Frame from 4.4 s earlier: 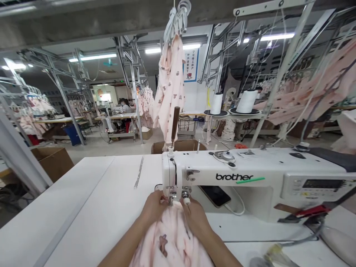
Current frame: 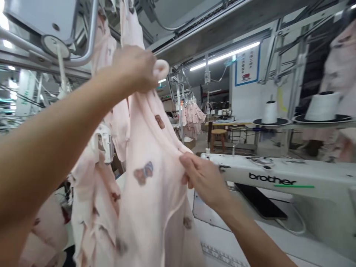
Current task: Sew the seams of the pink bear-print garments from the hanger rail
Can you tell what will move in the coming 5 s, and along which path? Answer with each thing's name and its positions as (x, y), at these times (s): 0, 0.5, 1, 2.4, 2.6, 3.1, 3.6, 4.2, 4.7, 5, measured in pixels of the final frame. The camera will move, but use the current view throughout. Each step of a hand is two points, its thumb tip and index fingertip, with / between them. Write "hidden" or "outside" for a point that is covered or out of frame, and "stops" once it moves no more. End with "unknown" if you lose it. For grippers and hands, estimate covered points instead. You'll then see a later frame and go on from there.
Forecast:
pink bear-print garment: (153, 178) (199, 245) (192, 257) (213, 260) (211, 257) (202, 251) (205, 249) (208, 247) (210, 242) (209, 247)
right hand: (180, 152)/(182, 168) (215, 214)/(209, 208) (227, 265)/(215, 261) (207, 219)/(211, 229) (206, 220)/(210, 230) (209, 216)/(206, 223) (215, 202)/(217, 209) (220, 201)/(219, 204) stops

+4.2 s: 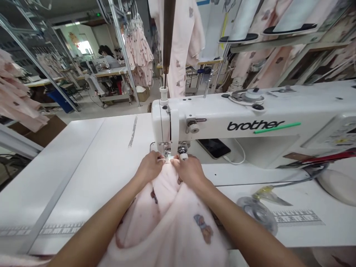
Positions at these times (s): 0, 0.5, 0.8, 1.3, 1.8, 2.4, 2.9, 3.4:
pink bear-print garment: (167, 219) (169, 209) (168, 215) (167, 216) (168, 225) (166, 222) (168, 218) (167, 218)
left hand: (162, 159)/(165, 158) (161, 158)/(164, 155) (160, 158)/(163, 158) (160, 156)/(160, 157) (159, 156)/(161, 156) (160, 153)/(161, 152) (160, 154)/(162, 151) (159, 157)/(162, 158)
right hand: (176, 159)/(175, 162) (176, 158)/(175, 162) (175, 158)/(174, 161) (174, 156)/(174, 159) (173, 154)/(174, 155) (173, 154)/(173, 157) (179, 152)/(176, 157) (178, 152)/(176, 159)

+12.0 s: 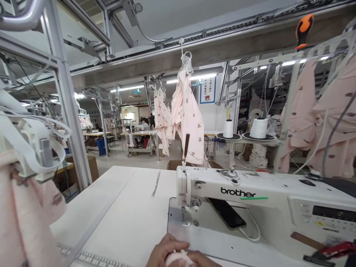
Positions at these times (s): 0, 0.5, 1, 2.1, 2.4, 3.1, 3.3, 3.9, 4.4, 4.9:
pink bear-print garment: hidden outside outside outside outside outside outside (183, 239) stops

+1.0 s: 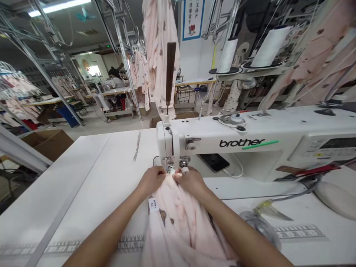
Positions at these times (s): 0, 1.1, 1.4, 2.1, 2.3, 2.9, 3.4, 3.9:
pink bear-print garment: (178, 226) (178, 233) (179, 234) (174, 224) (174, 215) (170, 188) stops
left hand: (163, 175)/(166, 177) (164, 170)/(165, 173) (164, 169)/(165, 171) (163, 168)/(165, 167) (162, 170)/(163, 170) (160, 172)/(163, 170) (160, 171)/(163, 169) (160, 173)/(163, 173)
right hand: (178, 175)/(178, 175) (179, 172)/(178, 175) (180, 172)/(178, 174) (177, 169)/(177, 172) (177, 169)/(176, 170) (177, 168)/(174, 173) (179, 165)/(175, 172) (179, 164)/(175, 170)

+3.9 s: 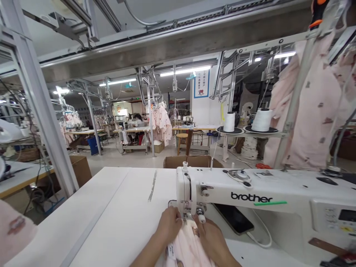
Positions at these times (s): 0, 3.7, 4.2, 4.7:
pink bear-print garment: (188, 246) (138, 110) stops

